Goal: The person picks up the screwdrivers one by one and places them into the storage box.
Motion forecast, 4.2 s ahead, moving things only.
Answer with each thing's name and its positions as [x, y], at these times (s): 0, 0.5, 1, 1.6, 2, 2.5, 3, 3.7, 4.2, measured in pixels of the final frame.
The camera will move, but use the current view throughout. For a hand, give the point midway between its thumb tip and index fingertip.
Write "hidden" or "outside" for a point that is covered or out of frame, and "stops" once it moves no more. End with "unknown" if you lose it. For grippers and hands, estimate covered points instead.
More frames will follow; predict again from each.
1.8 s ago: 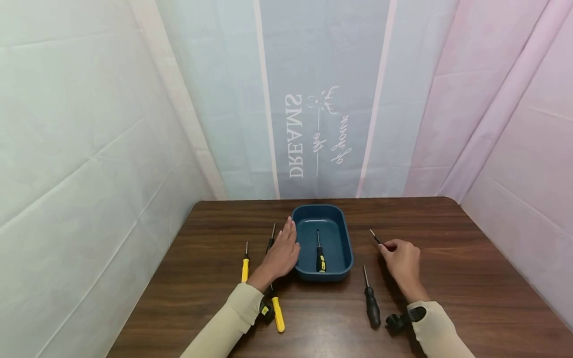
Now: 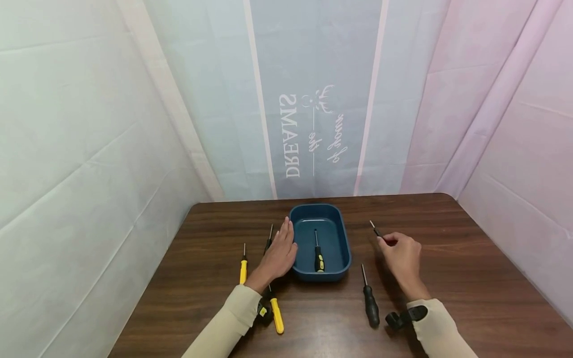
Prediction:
small black screwdriver: [377, 233] [374, 231] [373, 229] [371, 228] [368, 228] [364, 227] [359, 227] [353, 226] [348, 227]
right hand: [389, 241] [385, 239] [384, 238] [382, 237] [379, 236] [374, 236] [368, 236] [361, 234] [356, 234]

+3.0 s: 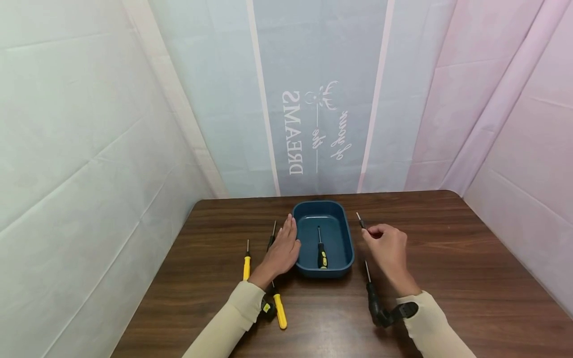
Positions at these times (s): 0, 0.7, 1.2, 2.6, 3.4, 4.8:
small black screwdriver: [363, 225] [357, 224] [351, 224] [342, 230] [334, 233] [326, 245]
right hand: [372, 233] [365, 232] [360, 232] [348, 238] [342, 241] [334, 252]

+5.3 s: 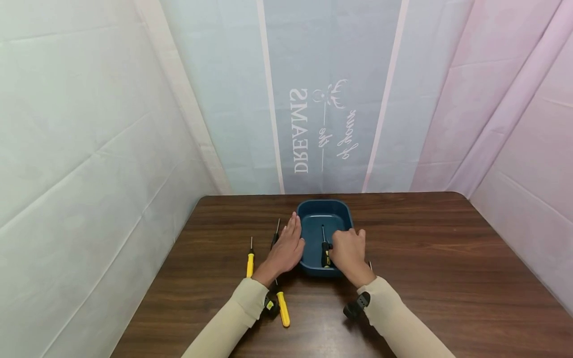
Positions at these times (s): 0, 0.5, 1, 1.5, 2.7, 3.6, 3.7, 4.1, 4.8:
right hand: [339, 254] [339, 255] [340, 245] [345, 237] [359, 238] [370, 244] [371, 245] [375, 247] [377, 254]

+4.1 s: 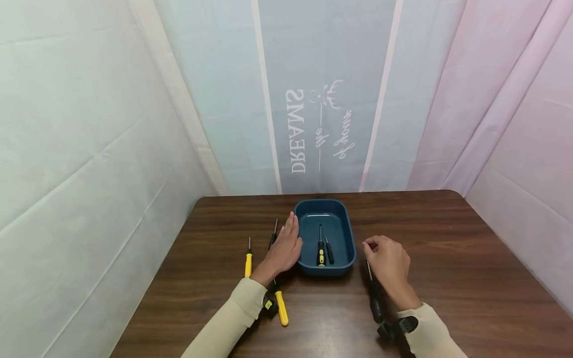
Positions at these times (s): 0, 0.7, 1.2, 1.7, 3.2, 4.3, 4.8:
right hand: [372, 246] [374, 253] [374, 260] [376, 267] [379, 288] [381, 296] [380, 299]

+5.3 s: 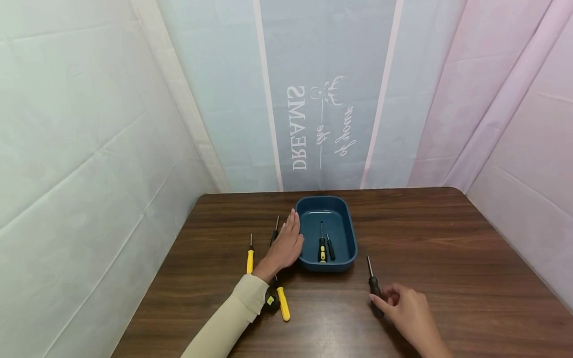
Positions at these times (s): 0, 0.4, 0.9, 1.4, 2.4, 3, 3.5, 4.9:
large black screwdriver: [374, 287] [375, 288] [376, 286] [378, 282] [381, 253] [374, 243] [370, 235] [345, 232]
right hand: [383, 300] [382, 304] [387, 305] [390, 298] [391, 268] [384, 256] [379, 249] [353, 245]

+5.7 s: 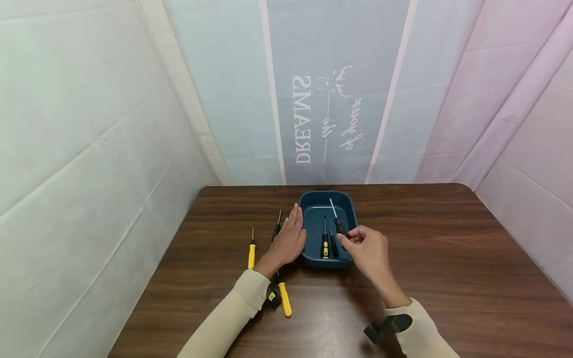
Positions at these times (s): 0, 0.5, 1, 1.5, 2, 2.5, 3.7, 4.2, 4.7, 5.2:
large black screwdriver: [340, 227] [333, 226] [329, 230] [324, 230] [320, 232] [318, 229] [313, 232] [312, 231] stops
right hand: [348, 240] [341, 239] [335, 240] [330, 240] [327, 241] [323, 238] [317, 241] stops

